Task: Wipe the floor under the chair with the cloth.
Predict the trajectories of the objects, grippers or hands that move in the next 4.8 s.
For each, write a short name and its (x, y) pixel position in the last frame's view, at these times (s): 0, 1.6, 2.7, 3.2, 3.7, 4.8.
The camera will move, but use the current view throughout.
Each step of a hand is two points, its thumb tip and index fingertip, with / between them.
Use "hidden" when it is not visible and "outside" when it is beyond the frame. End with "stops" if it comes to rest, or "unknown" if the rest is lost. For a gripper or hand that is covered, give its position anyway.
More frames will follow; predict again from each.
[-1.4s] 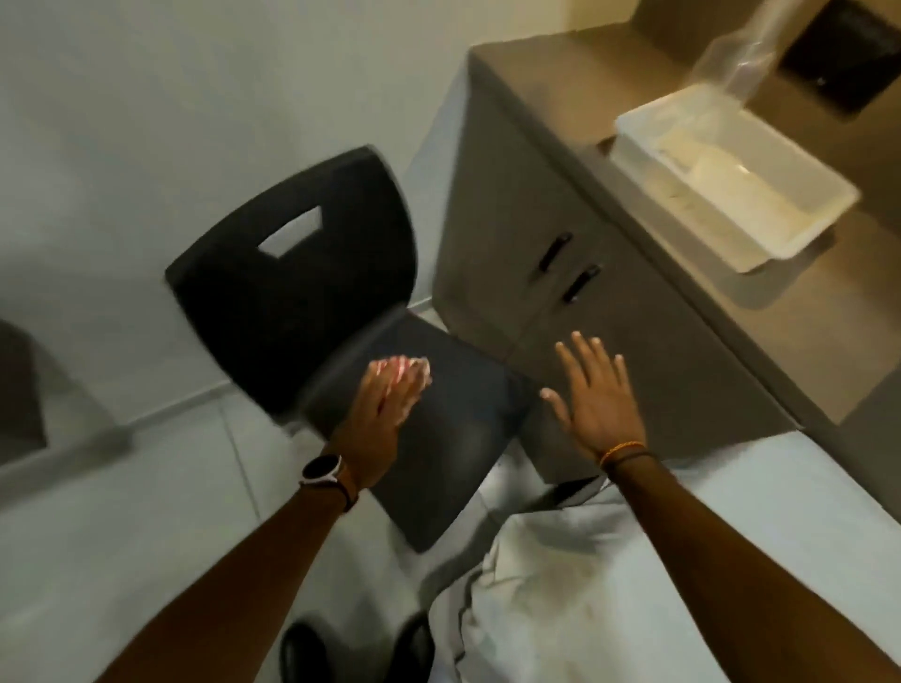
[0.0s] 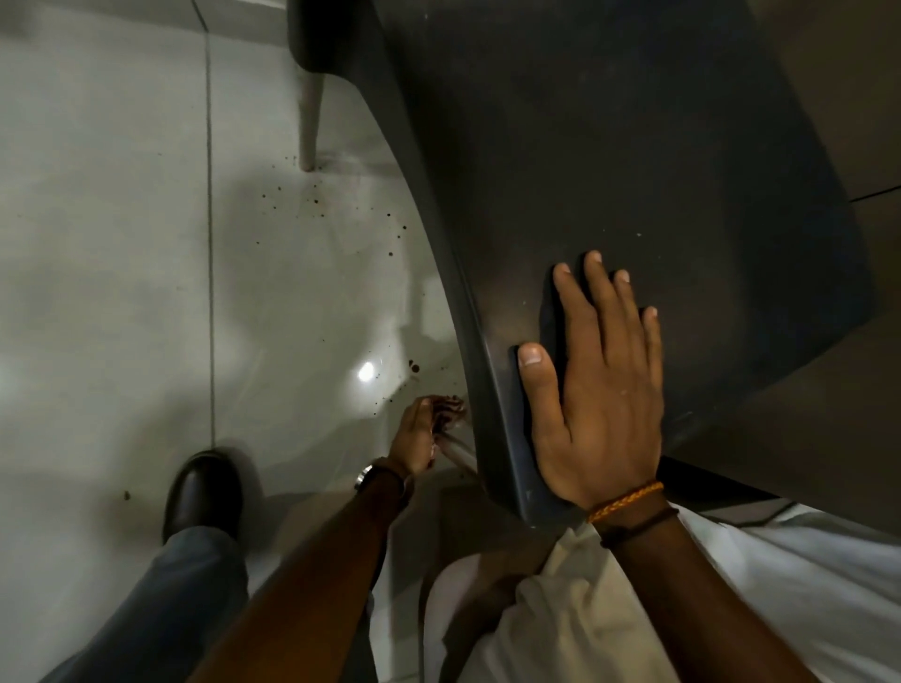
red and white checkered cloth: (446, 413) (434, 405) (443, 439) (434, 433) (456, 473) (232, 91)
left hand: (431, 402)/(456, 410) (417, 400)/(420, 408) (431, 430)/(457, 427) (424, 419)/(433, 411) (451, 463)/(469, 430) (218, 85)/(221, 52)
right hand: (541, 335)/(571, 267) (540, 338)/(568, 269) (534, 342)/(564, 275) (535, 340)/(564, 273) (539, 341)/(568, 274) (391, 88)/(458, 32)

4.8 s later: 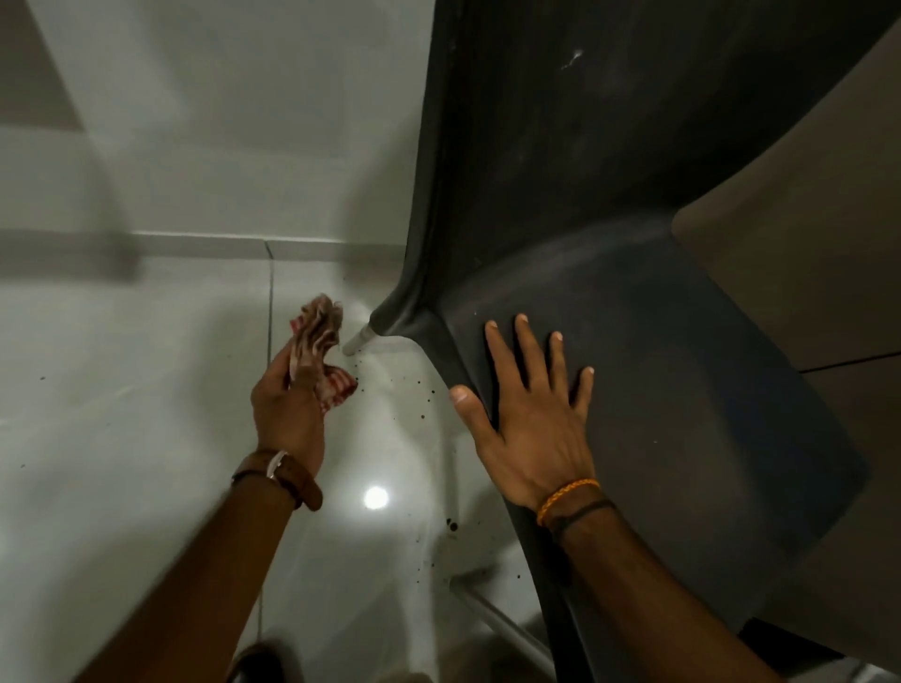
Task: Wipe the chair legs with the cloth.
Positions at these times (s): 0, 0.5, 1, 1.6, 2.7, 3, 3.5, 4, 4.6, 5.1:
red and white checkered cloth: (321, 352) (357, 343) (374, 337) (360, 356) (369, 332) (352, 347) (368, 342) (351, 351) (360, 343) (355, 352)
left hand: (314, 353)/(314, 325) (368, 337)/(363, 319) (368, 325)/(375, 305) (362, 353)/(365, 348) (361, 322)/(372, 301) (357, 332)/(360, 332) (367, 325)/(380, 319) (355, 340)/(352, 336) (363, 319)/(371, 318) (353, 332)/(366, 337)
right hand: (461, 384)/(494, 321) (457, 387)/(495, 318) (450, 388)/(495, 317) (447, 388)/(490, 320) (445, 396)/(497, 314) (445, 399)/(499, 313) (443, 397)/(496, 317) (440, 400)/(494, 318) (437, 404)/(495, 317) (435, 408)/(494, 319)

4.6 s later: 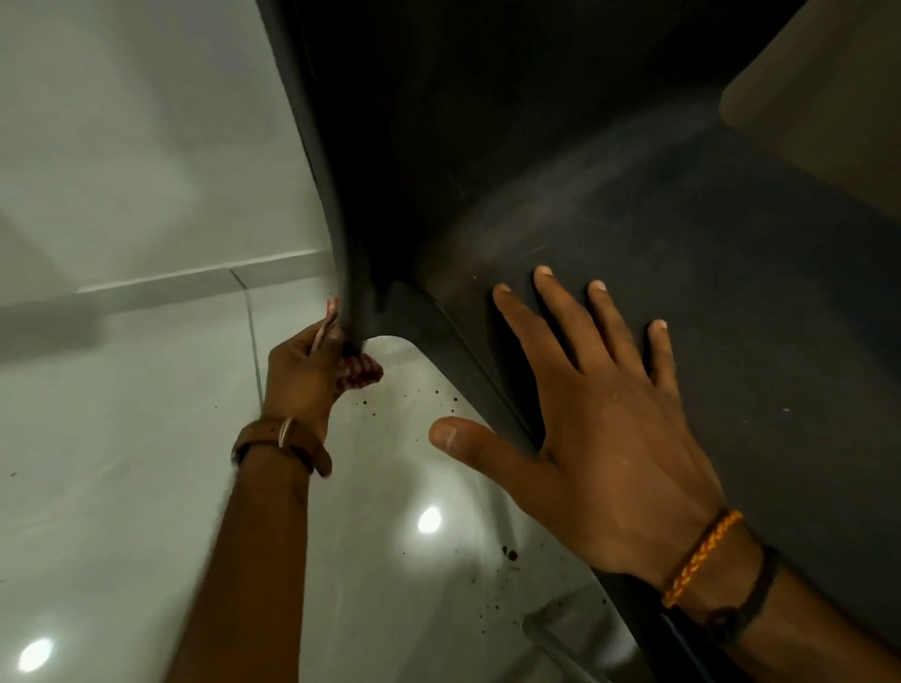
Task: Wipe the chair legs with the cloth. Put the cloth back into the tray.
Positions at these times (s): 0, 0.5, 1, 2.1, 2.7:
red and white checkered cloth: (345, 359) (349, 373) (335, 340) hidden hidden
left hand: (341, 329)/(354, 327) (341, 348)/(359, 352) (362, 309)/(349, 291) unknown

